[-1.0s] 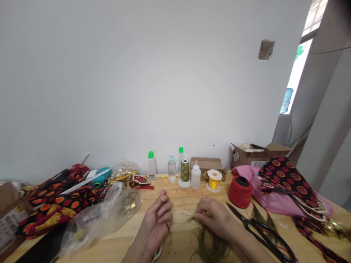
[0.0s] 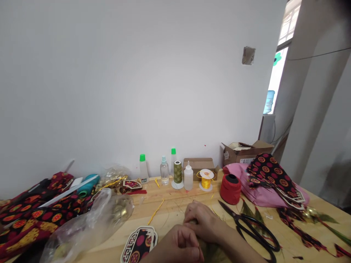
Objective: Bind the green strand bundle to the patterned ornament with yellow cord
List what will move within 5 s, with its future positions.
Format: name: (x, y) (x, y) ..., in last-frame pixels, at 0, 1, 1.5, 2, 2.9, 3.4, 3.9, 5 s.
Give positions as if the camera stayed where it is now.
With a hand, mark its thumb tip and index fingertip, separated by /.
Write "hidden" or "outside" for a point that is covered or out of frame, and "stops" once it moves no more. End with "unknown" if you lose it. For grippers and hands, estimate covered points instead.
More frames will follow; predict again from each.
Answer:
thin bundle of green strands: hidden hidden (172, 213) (168, 211) (170, 213) (175, 212) (172, 210) (185, 223)
left hand: (200, 253)/(200, 257) outside (170, 208)/(171, 212) (167, 204)/(167, 202) (166, 204)/(167, 200) (173, 206)/(174, 201) (167, 206)/(168, 199) (188, 216)/(191, 228)
right hand: (185, 226)/(185, 229) (184, 206)/(182, 209) (189, 209)/(188, 210) (187, 206)/(183, 208) (190, 201)/(187, 204) (186, 201)/(184, 202) (183, 209)/(180, 208) (181, 207)/(189, 226)

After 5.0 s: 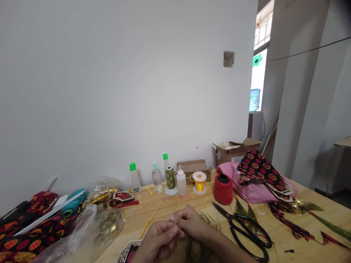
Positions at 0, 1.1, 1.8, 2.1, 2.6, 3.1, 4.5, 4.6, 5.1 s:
thin bundle of green strands: (177, 232) (166, 221) (168, 222) stops
left hand: (178, 225)/(183, 237) (168, 213)/(170, 211) (170, 215)/(173, 212) (171, 216)/(173, 212) (171, 216)/(172, 212) (172, 215)/(172, 214) stops
right hand: (171, 216)/(181, 235) (176, 205)/(175, 211) (170, 221)/(169, 223) (170, 222)/(169, 223) (171, 218)/(169, 220) (172, 213)/(175, 215) (169, 220)/(170, 221) (170, 220)/(170, 222) (169, 225)/(172, 223)

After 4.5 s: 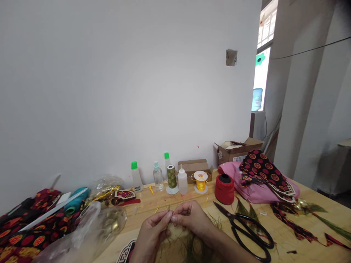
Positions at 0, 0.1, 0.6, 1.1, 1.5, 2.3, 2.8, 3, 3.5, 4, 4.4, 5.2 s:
right hand: (171, 219)/(171, 220) (171, 219)/(171, 220) (171, 223)/(173, 222) (171, 224)/(175, 222) (170, 227)/(177, 223) (171, 221)/(175, 221) (172, 216)/(177, 220) (171, 224)/(177, 224) (171, 223)/(173, 223) (172, 218)/(172, 222) stops

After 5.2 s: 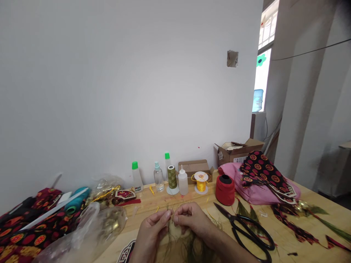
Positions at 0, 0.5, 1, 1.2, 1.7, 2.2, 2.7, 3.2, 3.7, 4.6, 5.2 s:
left hand: (171, 213)/(172, 209) (170, 213)/(172, 212) (171, 213)/(172, 211) (171, 213)/(173, 211) (172, 212)/(173, 211) (170, 213)/(172, 210) (173, 214)/(174, 211) (172, 215)/(176, 210) (173, 217)/(178, 213) (172, 214)/(174, 214) (178, 217)/(179, 222)
right hand: (174, 219)/(174, 222) (173, 220)/(171, 222) (174, 218)/(173, 221) (175, 217)/(175, 219) (177, 213)/(177, 216) (176, 209)/(176, 212) (173, 215)/(172, 217) (178, 217)/(176, 222) (179, 220)/(180, 226) (173, 213)/(171, 214) (174, 211)/(174, 213)

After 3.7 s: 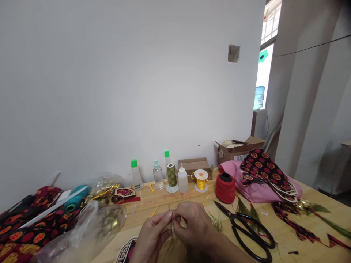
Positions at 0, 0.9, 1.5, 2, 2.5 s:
left hand: (172, 215)/(177, 212) (171, 212)/(173, 212) (177, 216)/(178, 221) (175, 216)/(175, 223) (177, 218)/(178, 224)
right hand: (178, 219)/(179, 225) (172, 211)/(170, 213) (173, 210)/(173, 212) (174, 207)/(172, 213) (172, 213)/(172, 217)

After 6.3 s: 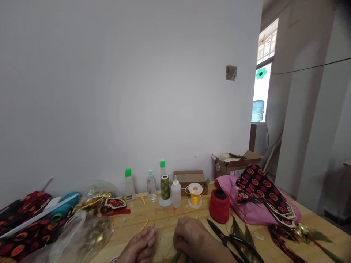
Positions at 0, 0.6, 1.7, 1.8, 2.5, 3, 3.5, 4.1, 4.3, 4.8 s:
thin bundle of green strands: (155, 238) (152, 257) (159, 235) (160, 234) (158, 238) (160, 239) (160, 248) (162, 244) stops
left hand: (156, 234)/(151, 236) (158, 233)/(155, 237) (160, 227)/(165, 222) (159, 228)/(163, 224) (158, 229)/(159, 228) (161, 232)/(160, 222) (164, 233)/(164, 228) (163, 230)/(161, 223) (164, 232)/(163, 225) (166, 234)/(165, 227)
right hand: (181, 242)/(175, 246) outside (163, 232)/(165, 228) (162, 236)/(165, 230) (161, 244)/(162, 233) (161, 242)/(163, 227) (163, 248)/(168, 223) (166, 232)/(166, 227) (166, 230)/(163, 241) (166, 230)/(164, 238)

